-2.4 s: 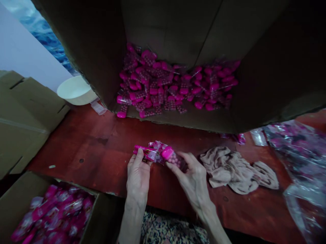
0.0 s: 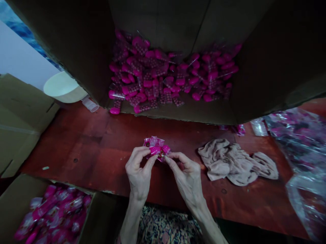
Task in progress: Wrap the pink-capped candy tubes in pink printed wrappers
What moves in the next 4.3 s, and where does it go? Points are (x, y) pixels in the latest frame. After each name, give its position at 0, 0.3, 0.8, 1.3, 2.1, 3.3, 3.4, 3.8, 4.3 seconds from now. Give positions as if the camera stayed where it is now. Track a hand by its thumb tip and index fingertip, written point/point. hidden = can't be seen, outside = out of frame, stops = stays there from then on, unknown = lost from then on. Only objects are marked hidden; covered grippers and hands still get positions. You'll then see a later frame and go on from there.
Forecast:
pink-capped clear candy tube: (173, 156) (174, 157) (172, 155) (171, 153) (170, 163) (180, 169) (184, 170) (191, 180) (191, 181)
pink printed wrapper: (157, 152) (156, 154) (160, 156) (149, 155) (150, 156) (166, 145) (169, 147) (184, 151) (183, 155)
left hand: (157, 156)/(155, 152) (154, 152)/(155, 151) (154, 150)/(157, 150) (144, 149)/(146, 149) (148, 152)/(150, 151) (169, 151)/(172, 150) (177, 155)/(176, 152) (193, 163)/(193, 160) (192, 164)/(192, 160)
right hand: (167, 157)/(165, 158) (169, 155)/(171, 145) (172, 156)/(175, 144) (175, 155)/(175, 154) (174, 164)/(172, 159) (184, 167)/(182, 162) (186, 170)/(185, 163) (193, 179)/(188, 168) (194, 178)/(187, 169)

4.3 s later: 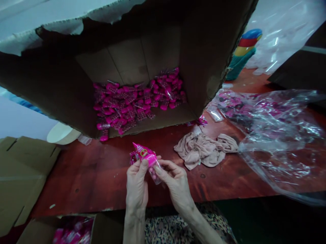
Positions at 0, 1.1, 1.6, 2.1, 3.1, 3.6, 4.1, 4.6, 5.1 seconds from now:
pink-capped clear candy tube: (154, 170) (150, 167) (151, 167) (151, 167) (148, 167) (148, 170) (145, 173) (141, 178) (142, 178)
pink printed wrapper: (144, 153) (139, 153) (141, 153) (142, 154) (140, 156) (139, 159) (137, 162) (130, 164) (130, 166)
left hand: (148, 157)/(154, 155) (144, 160)/(148, 159) (143, 161)/(151, 159) (143, 161)/(152, 160) (141, 162)/(149, 158) (143, 166)/(149, 162) (140, 168)/(146, 162) (132, 167)/(141, 163) (133, 169)/(143, 165)
right hand: (155, 167)/(153, 164) (148, 175)/(150, 165) (151, 171)/(148, 170) (151, 170)/(148, 171) (149, 170)/(147, 175) (148, 173)/(146, 178) (146, 174)/(145, 183) (140, 180)/(138, 184) (142, 181)/(139, 182)

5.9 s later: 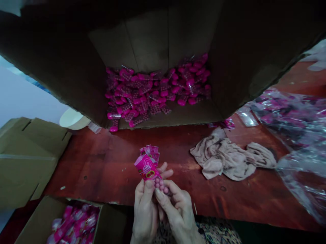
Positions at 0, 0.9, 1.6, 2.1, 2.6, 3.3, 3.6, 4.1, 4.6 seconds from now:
pink-capped clear candy tube: (159, 184) (153, 181) (150, 187) (151, 188) (157, 195) (158, 188) (158, 186) (159, 182) (171, 193)
pink printed wrapper: (147, 168) (141, 167) (138, 171) (139, 172) (145, 177) (148, 171) (148, 168) (165, 171) (172, 185)
left hand: (151, 175)/(160, 169) (146, 173)/(155, 167) (142, 178)/(154, 172) (144, 183)/(154, 172) (150, 190)/(158, 179) (152, 185)/(160, 176) (150, 182)/(158, 178) (160, 185)/(166, 174) (169, 195)/(176, 187)
right hand: (156, 189)/(152, 185) (151, 186)/(146, 184) (149, 192)/(145, 190) (149, 196)/(145, 192) (155, 202)/(152, 189) (160, 196)/(161, 174) (158, 191)/(157, 172) (172, 171)/(173, 155) (175, 170)/(178, 174)

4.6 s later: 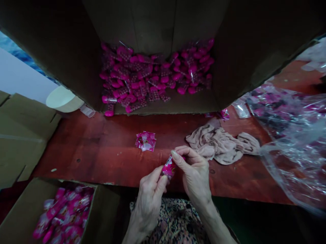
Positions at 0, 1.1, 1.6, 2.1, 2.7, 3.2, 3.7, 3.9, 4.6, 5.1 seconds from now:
pink-capped clear candy tube: (166, 174) (169, 173) (167, 174) (153, 159) (154, 158) (153, 160) (155, 160) (153, 161) (156, 163) (148, 167)
pink printed wrapper: (169, 167) (173, 159) (174, 162) (155, 143) (149, 145) (149, 146) (149, 144) (148, 144) (152, 148) (142, 153)
left hand: (165, 175)/(171, 169) (176, 174)/(169, 161) (172, 174)/(170, 165) (151, 153)/(150, 150) (144, 143)/(158, 144) (145, 143)/(158, 146) (143, 142)/(156, 143) (142, 142)/(155, 145) (147, 150)/(158, 148) (138, 143)/(150, 142)
right hand: (172, 152)/(175, 156) (176, 144)/(178, 150) (179, 145)/(181, 152) (162, 155)/(163, 151) (154, 162)/(148, 158) (155, 166)/(150, 157) (156, 157)/(151, 163) (154, 160)/(150, 167) (159, 163)/(153, 162) (152, 167)/(149, 176)

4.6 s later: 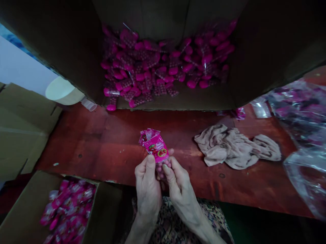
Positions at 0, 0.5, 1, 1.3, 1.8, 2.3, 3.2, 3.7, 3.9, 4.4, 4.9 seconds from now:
pink-capped clear candy tube: (162, 166) (153, 171) (149, 179) (151, 175) (151, 169) (160, 182) (158, 167) (159, 150) (151, 127) hidden hidden
pink printed wrapper: (157, 149) (147, 155) (141, 165) (142, 162) (145, 152) (162, 159) (176, 151) (188, 147) (186, 147) (185, 148) (182, 148)
left hand: (152, 152)/(164, 150) (142, 143)/(155, 142) (137, 155)/(150, 150) (144, 149)/(155, 150) (149, 155)/(153, 151) (163, 161)/(167, 162) (169, 162)/(165, 160) (166, 149)/(164, 138) (163, 126)/(157, 119) (165, 86)/(165, 85) (160, 90)/(158, 84)
right hand: (165, 167)/(158, 164) (157, 171)/(154, 179) (152, 180)/(146, 187) (155, 171)/(147, 177) (157, 170)/(152, 167) (165, 158)/(164, 161) (182, 143)/(179, 150) (194, 139)/(191, 142) (192, 140)/(187, 145) (190, 141)/(185, 147) (188, 141)/(184, 148)

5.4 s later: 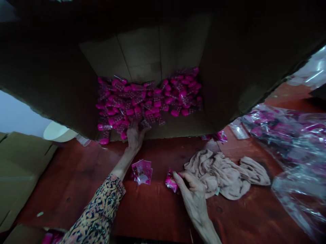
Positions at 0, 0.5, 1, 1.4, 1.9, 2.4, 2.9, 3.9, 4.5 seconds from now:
pink printed wrapper: (172, 182) (177, 177) (174, 196) (177, 197) (169, 185) (164, 184) (163, 181) (156, 182) (155, 186)
left hand: (149, 127)/(143, 119) (154, 149)/(155, 149) (172, 185)/(168, 187) (174, 185)/(170, 191) (164, 179)/(163, 185) (156, 182)/(157, 187) (156, 184)/(157, 187) (149, 180)/(145, 182) (153, 178)/(154, 180)
right hand: (176, 173)/(173, 180) (183, 169)/(178, 174) (178, 181)/(178, 194) (182, 181)/(180, 193) (182, 189)/(176, 177) (170, 190)/(169, 177) (170, 187)/(167, 185) (160, 193)/(158, 199) (158, 191)/(156, 196)

